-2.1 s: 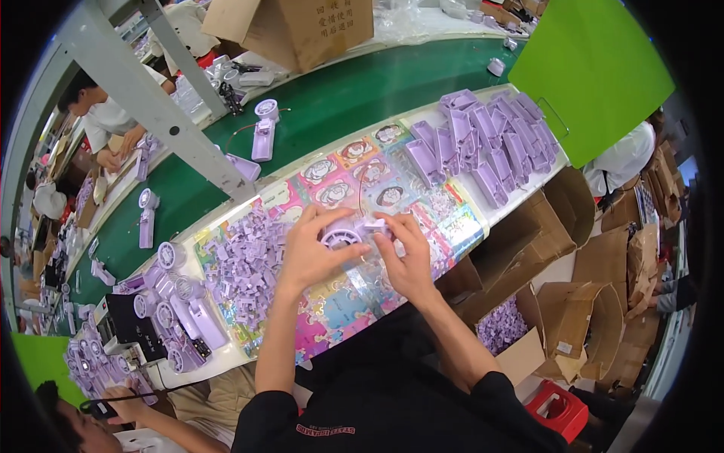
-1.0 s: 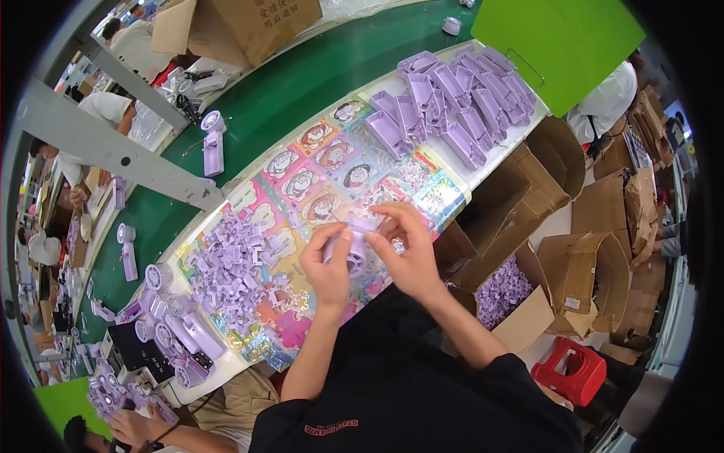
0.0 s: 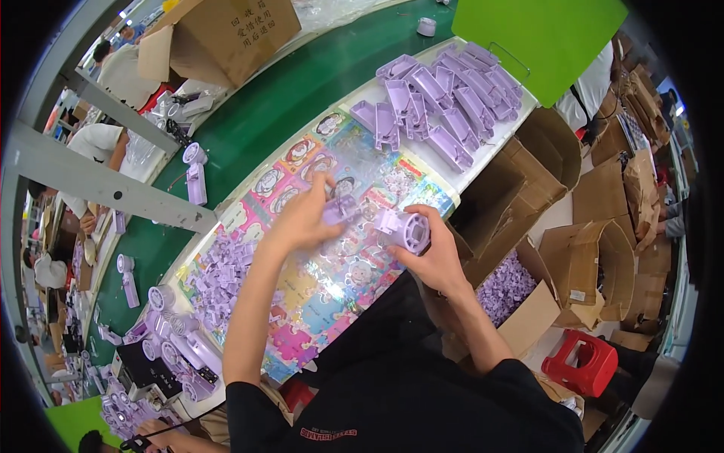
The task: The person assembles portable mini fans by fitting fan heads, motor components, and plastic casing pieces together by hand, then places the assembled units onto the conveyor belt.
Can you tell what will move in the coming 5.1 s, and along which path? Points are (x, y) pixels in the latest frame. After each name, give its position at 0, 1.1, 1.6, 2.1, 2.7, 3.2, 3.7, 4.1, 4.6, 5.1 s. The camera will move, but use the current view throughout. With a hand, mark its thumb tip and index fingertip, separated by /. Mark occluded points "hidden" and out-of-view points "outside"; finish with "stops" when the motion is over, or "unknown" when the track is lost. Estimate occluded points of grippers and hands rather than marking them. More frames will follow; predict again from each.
purple round fan head with wires: (407, 230) (384, 249) (367, 239) (243, 123) (209, 145) stops
small purple hinge clip: (382, 220) (353, 256) (335, 245) (238, 143) (148, 215) stops
purple fan handle shell: (339, 211) (339, 257) (320, 246) (241, 159) (205, 191) stops
left hand: (334, 227)/(330, 186) (344, 278)/(345, 234) (345, 252)/(339, 230) (241, 148)/(236, 152) (299, 188)/(292, 182) (408, 263)/(407, 251) (414, 269)/(413, 260) (409, 283)/(411, 273) stops
right hand: (394, 249)/(410, 211) (384, 264)/(371, 215) (375, 247)/(354, 203) (361, 212)/(363, 204) (364, 209)/(366, 203) (374, 203)/(376, 199) (263, 183)/(268, 179) (248, 199)/(252, 196) (249, 225)/(242, 224) (247, 227)/(231, 226)

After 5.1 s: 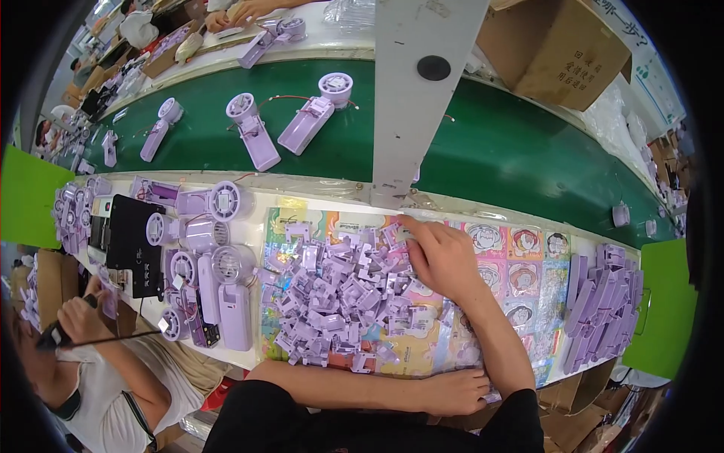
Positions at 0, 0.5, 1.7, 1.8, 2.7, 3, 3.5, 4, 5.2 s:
right hand: (415, 241)/(404, 223) (408, 245)/(407, 235) (418, 239)/(421, 232) (418, 237)/(419, 228) (413, 209)/(413, 204) (421, 210)/(421, 200) (435, 187)/(433, 170) (416, 166)/(412, 160) (488, 183)/(486, 178)

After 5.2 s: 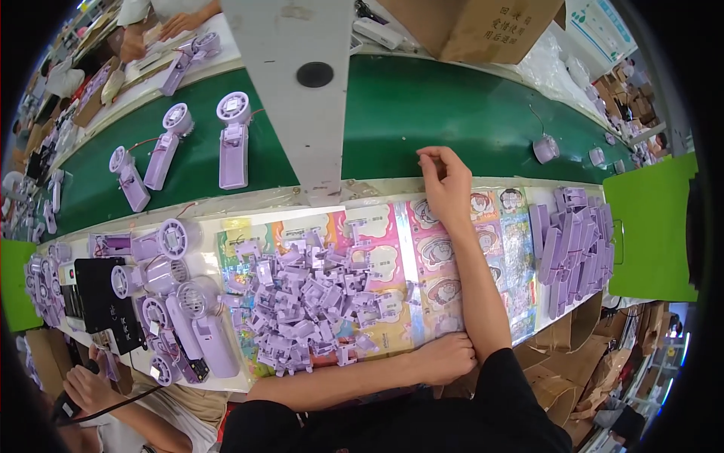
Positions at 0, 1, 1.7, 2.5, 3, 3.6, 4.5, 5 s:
right hand: (428, 156)/(425, 152) (407, 167)/(398, 141) (405, 169)/(406, 156) (404, 168)/(402, 164) (408, 160)/(407, 156) (382, 173)/(382, 167) stops

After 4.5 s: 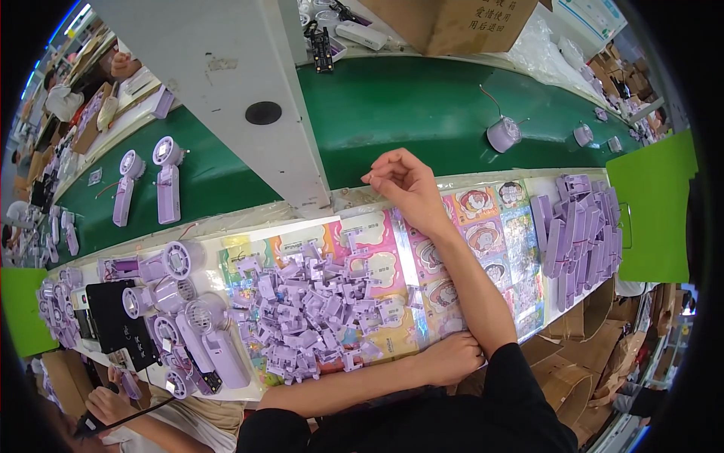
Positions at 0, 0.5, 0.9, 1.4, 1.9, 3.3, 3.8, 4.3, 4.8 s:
purple round fan head with wires: (503, 134) (503, 134) (503, 134) (503, 134) (503, 134) (503, 134) (503, 134) (503, 134) (502, 166)
small purple hinge clip: (414, 296) (414, 296) (414, 296) (414, 296) (414, 296) (414, 296) (414, 296) (427, 294) (477, 287)
left hand: (471, 369)/(472, 363) (471, 370)/(473, 363) (471, 370)/(473, 363) (470, 370)/(472, 364) (469, 370)/(473, 363) (468, 370)/(473, 363) (470, 372)/(474, 364) (472, 366)/(475, 358) (497, 180)/(502, 164)
right hand: (374, 177)/(374, 172) (373, 182)/(374, 174) (375, 184)/(375, 174) (376, 182)/(374, 172) (374, 182)/(373, 173) (379, 182)/(383, 178) (388, 174)/(377, 168) (423, 305)/(423, 286) (472, 287)/(480, 279)

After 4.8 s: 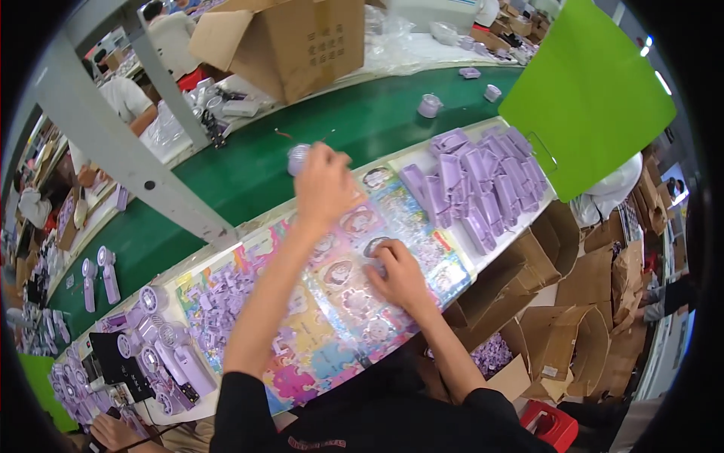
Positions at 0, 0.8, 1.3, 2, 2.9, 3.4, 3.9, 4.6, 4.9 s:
purple round fan head with wires: (301, 160) (349, 308) (366, 346) (370, 369) (337, 346) (346, 344) (403, 322) (389, 319) (392, 308)
small purple hinge clip: (372, 263) (398, 268) (376, 313) (378, 344) (359, 334) (341, 318) (377, 312) (364, 312) (365, 304)
purple fan handle shell: (416, 186) (416, 186) (416, 186) (416, 186) (374, 235) (347, 305) (357, 312) (348, 314) (348, 308)
left hand: (344, 171)/(340, 157) (321, 284)/(335, 271) (348, 324)/(360, 307) (367, 345)/(366, 347) (348, 340)/(346, 329) (333, 337)/(332, 320) (348, 317)/(361, 282) (361, 328)/(358, 303) (362, 319)/(361, 294)
right hand: (373, 266)/(375, 256) (392, 272)/(391, 257) (379, 320)/(374, 303) (379, 354)/(378, 338) (381, 262)/(391, 224) (358, 364)/(367, 322) (397, 334)/(405, 300) (403, 324)/(381, 305) (403, 313)/(380, 293)

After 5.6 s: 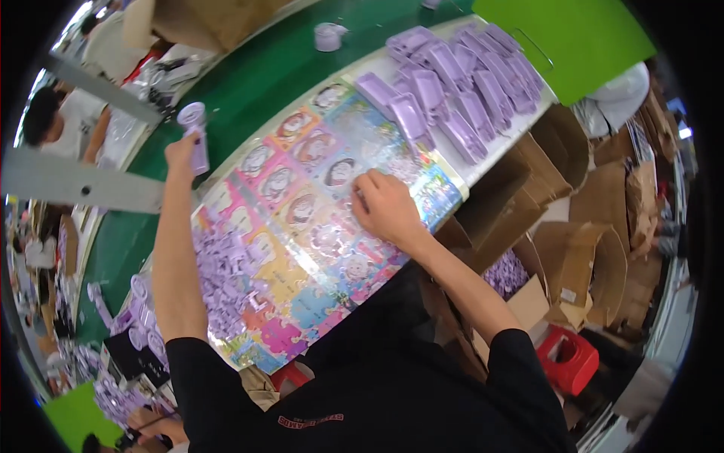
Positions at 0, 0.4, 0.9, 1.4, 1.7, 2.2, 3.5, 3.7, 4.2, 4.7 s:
purple round fan head with wires: (191, 116) (184, 119) (179, 127) stops
small purple hinge clip: (196, 134) (191, 137) (182, 142) stops
purple round fan head with wires: (328, 37) (328, 37) (328, 37) (328, 37) (328, 37) (328, 37) (328, 37) (328, 37) (272, 63) (271, 151)
small purple hinge clip: hidden hidden hidden hidden hidden hidden (258, 249) (242, 170) (325, 63) (308, 69)
left hand: (197, 132)/(195, 141) (192, 108)/(175, 104) (307, 128)/(305, 125) (343, 175)/(339, 155) (346, 180)/(341, 158) (337, 182)/(337, 165) (419, 217)/(417, 198) (368, 180)/(368, 167) (287, 82)/(273, 55) (298, 180)/(265, 155)
right hand: (356, 195)/(360, 189) (356, 195)/(364, 192) (320, 134)/(329, 129) (275, 136)/(281, 130) (279, 136)/(283, 127) (273, 140)/(278, 134) (269, 257)/(246, 242) (251, 176)/(236, 159) (337, 54)/(325, 50) (305, 70)/(313, 59)

